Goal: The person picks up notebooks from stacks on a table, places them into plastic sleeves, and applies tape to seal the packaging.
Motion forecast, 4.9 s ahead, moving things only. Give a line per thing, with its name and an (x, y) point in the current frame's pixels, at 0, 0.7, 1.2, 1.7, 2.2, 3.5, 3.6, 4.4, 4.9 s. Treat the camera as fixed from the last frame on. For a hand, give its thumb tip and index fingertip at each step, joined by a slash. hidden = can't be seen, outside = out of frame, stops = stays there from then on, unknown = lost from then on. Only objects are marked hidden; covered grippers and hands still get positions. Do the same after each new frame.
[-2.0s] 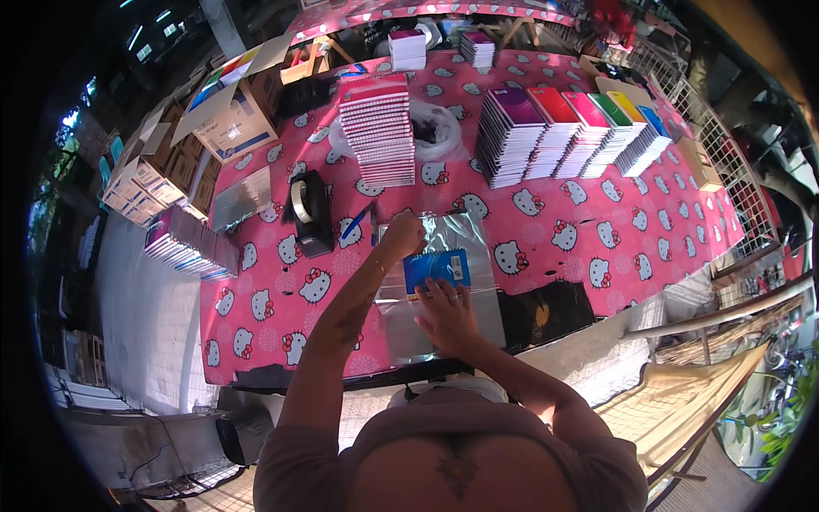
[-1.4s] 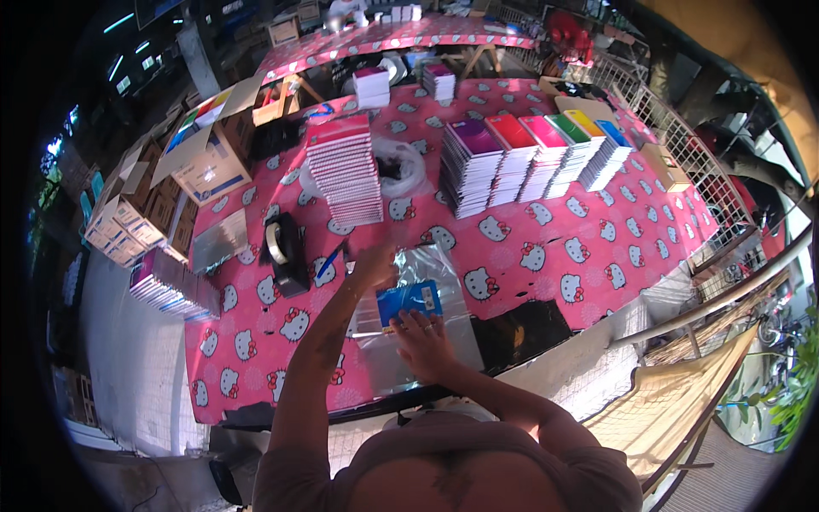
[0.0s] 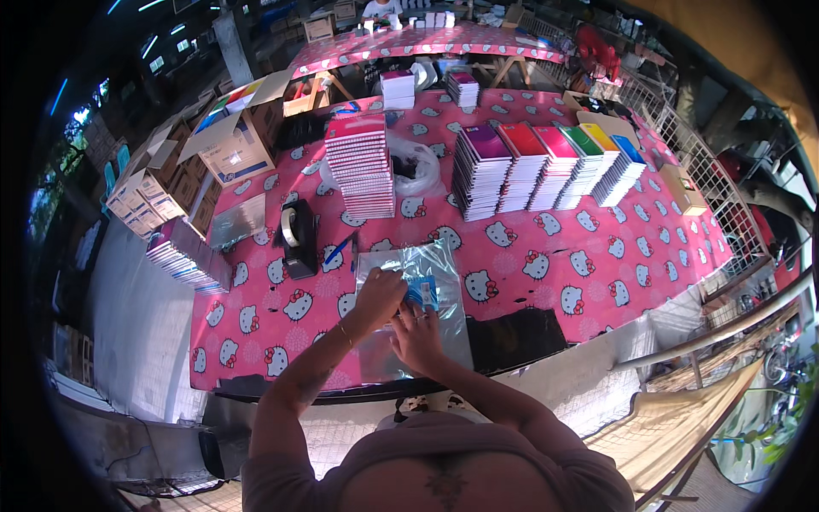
left hand: (401, 297)/(403, 288) (406, 314)/(406, 291) (293, 258)/(287, 254) (279, 288)/(278, 292) (409, 302)/(393, 314) (294, 258)/(296, 260) (300, 265)/(303, 268) (372, 303)/(378, 297) (416, 286)/(405, 248)
right hand: (396, 340)/(392, 312) (423, 324)/(416, 289) (427, 327)/(422, 303) (424, 329)/(418, 306) (422, 327)/(421, 308) (402, 314)/(398, 294) (396, 315)/(393, 296) (417, 306)/(424, 274) (423, 321)/(413, 298)

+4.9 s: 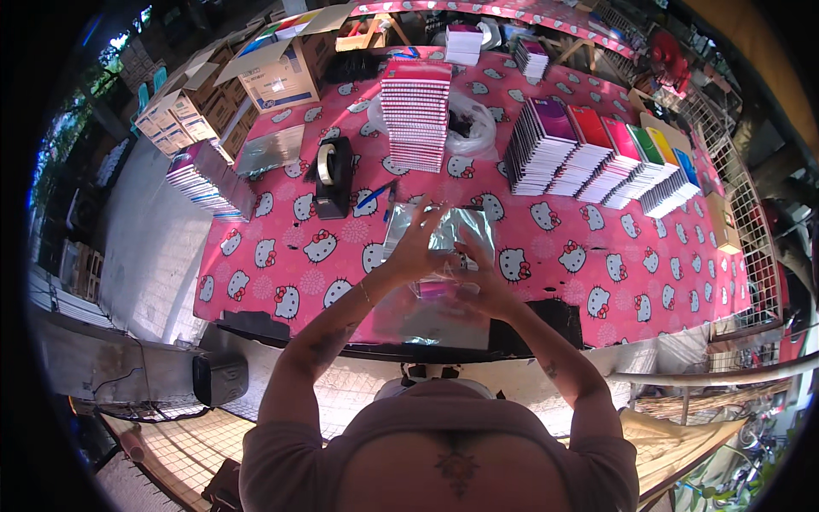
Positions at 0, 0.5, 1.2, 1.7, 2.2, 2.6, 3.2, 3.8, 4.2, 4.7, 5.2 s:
bundle of spiral notebooks: (436, 271) (439, 272) (441, 274) (441, 275) (443, 275) (442, 273) (456, 262) (450, 284) (448, 289) (450, 280) (448, 287)
clear plastic wrapping sheet: (438, 261) (439, 264) (443, 263) (441, 269) (444, 269) (443, 266) (455, 255) (449, 279) (447, 281) (451, 263) (451, 279)
left hand: (452, 251)/(449, 210) (421, 277)/(432, 248) (444, 256)/(436, 251) (322, 189)/(321, 196) (394, 222)/(388, 220) (440, 252)/(431, 253) (447, 293)/(418, 263) (322, 201)/(327, 204) (386, 250)/(390, 242) (426, 267)/(432, 262) (460, 269)/(472, 252)
right hand: (451, 290)/(446, 264) (449, 280)/(445, 250) (450, 267)/(458, 243) (450, 267)/(458, 250) (455, 268)/(464, 251) (449, 267)/(467, 245) (471, 294)/(449, 284) (454, 299)/(463, 263) (435, 294)/(440, 270) (467, 253)/(471, 230) (457, 313)/(451, 286)

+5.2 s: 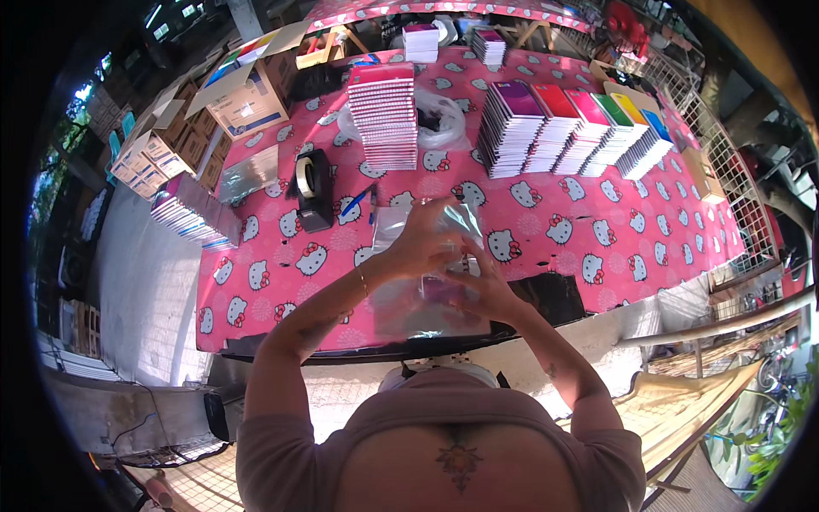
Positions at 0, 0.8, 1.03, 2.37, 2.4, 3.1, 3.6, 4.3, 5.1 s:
bundle of spiral notebooks: (444, 275) (444, 283) (444, 276) (447, 272) (449, 270) (438, 271) (443, 275) (448, 264) (162, 186)
clear plastic wrapping sheet: (445, 266) (444, 276) (444, 270) (447, 259) (449, 257) (437, 265) (445, 266) (446, 259) (162, 186)
left hand: (453, 255)/(462, 237) (432, 285)/(440, 263) (440, 272)/(444, 258) (442, 263)/(436, 255) (442, 262)/(436, 254) (300, 230)/(302, 231) (440, 258)/(432, 247) (453, 272)/(436, 212) (150, 180)/(160, 197)
right hand: (457, 299)/(447, 273) (456, 288)/(447, 266) (452, 280)/(451, 259) (453, 264)/(454, 244) (453, 264)/(455, 245) (446, 262)/(450, 245) (450, 257)/(458, 239) (462, 287)/(469, 247) (486, 269)/(487, 256)

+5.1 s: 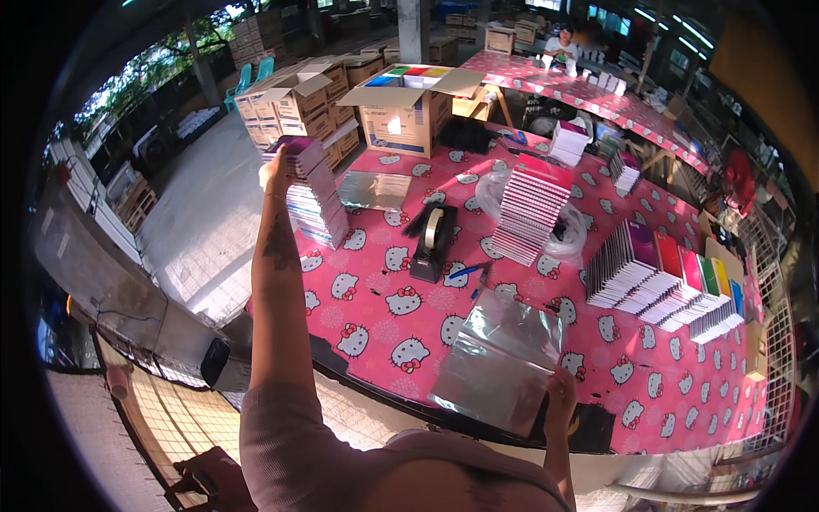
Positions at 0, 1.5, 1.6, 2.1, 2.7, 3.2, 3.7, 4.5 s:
blue spiral notebook: (737, 297) (696, 394) (695, 395) (729, 396) stops
yellow spiral notebook: (720, 276) (780, 322) (759, 361) (757, 384) (757, 384) (757, 384) (757, 384) hidden
green spiral notebook: (708, 274) (708, 274) (708, 274) (728, 289) (747, 385) (747, 385) (747, 385) hidden
pink spiral notebook: (691, 269) (691, 269) (691, 269) (699, 271) (695, 405) (695, 405) (695, 405) hidden
green spiral notebook: hidden hidden hidden hidden (722, 286) (654, 411) stops
red spiral notebook: (668, 253) (668, 253) (668, 253) (668, 253) (668, 253) (710, 335) (665, 411) hidden
yellow spiral notebook: hidden hidden (765, 302) (765, 302) (765, 302) (765, 302) (756, 299) (666, 397)
pink spiral notebook: hidden hidden hidden hidden (708, 279) (708, 279) (712, 281) (669, 410)
left hand: (286, 140)/(287, 161) (743, 311)/(747, 306) (718, 345)/(717, 341) (682, 285)/(692, 271) (680, 359)/(676, 346) (682, 355)/(700, 342) (697, 319)/(707, 297) (633, 437)/(650, 425)
right hand: (551, 382)/(558, 370) (659, 418)/(661, 410) (658, 414)/(660, 407) (706, 310)/(709, 296) (710, 307)/(720, 291) (661, 399)/(660, 391) (719, 308)/(727, 292) (682, 375)/(689, 358)

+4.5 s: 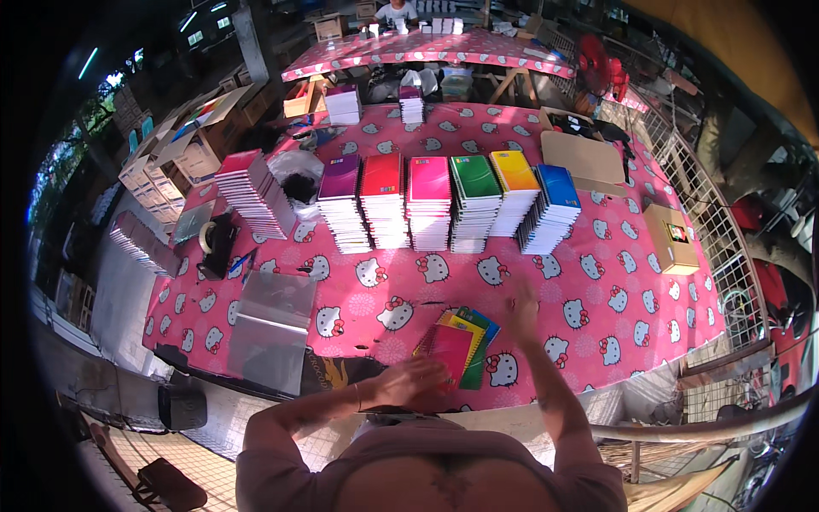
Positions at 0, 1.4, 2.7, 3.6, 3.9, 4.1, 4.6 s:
blue spiral notebook: (486, 328) (422, 336) (280, 356) (281, 314) stops
purple spiral notebook: (339, 177) (363, 359) (236, 331) hidden hidden hidden hidden
left hand: (429, 389)/(447, 373) (355, 375)/(361, 344) (267, 360)/(259, 312) (263, 299)/(268, 313) (269, 298)/(268, 313) (257, 298)/(266, 316) (258, 353)/(259, 345)
right hand: (509, 300)/(507, 277) (399, 345)/(400, 340) (277, 362)/(288, 324) (312, 352)/(317, 310) (309, 323)/(321, 309) (301, 322)/(315, 317) (297, 370)/(296, 363)

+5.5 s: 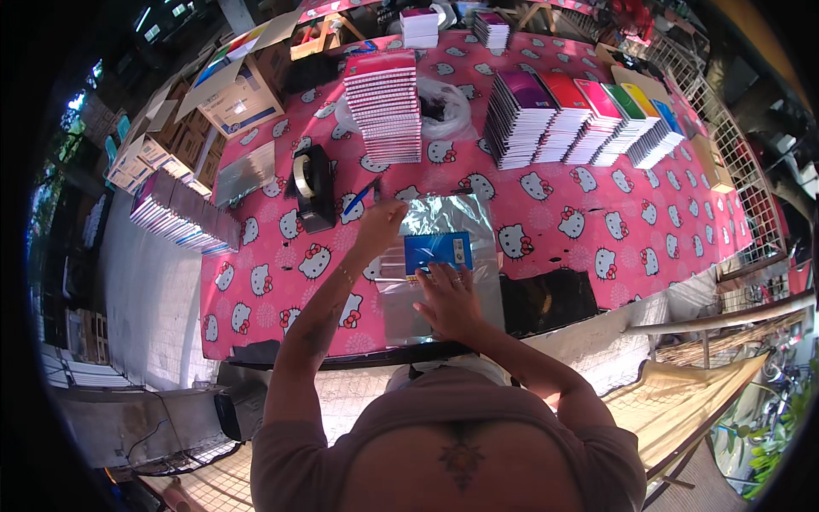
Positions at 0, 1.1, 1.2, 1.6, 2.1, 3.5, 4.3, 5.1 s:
blue spiral notebook: (438, 253) (433, 251) (436, 249) (434, 256) (434, 255) (435, 257) (428, 255) (415, 259)
clear plastic wrapping sheet: (434, 250) (431, 248) (435, 249) (436, 254) (435, 253) (433, 257) (432, 255) (417, 251)
left hand: (407, 205)/(404, 208) (420, 227)/(426, 213) (421, 244)/(426, 230) (437, 267)/(439, 257) (432, 276)/(434, 253) (288, 239)/(283, 241) (455, 288)/(451, 273) (395, 256)/(376, 222)
right hand: (419, 304)/(423, 270) (420, 302)/(417, 269) (418, 300)/(418, 267) (427, 302)/(425, 274) (446, 282)/(442, 252) (452, 288)/(448, 266) (429, 240)/(429, 224) (461, 286)/(447, 225)

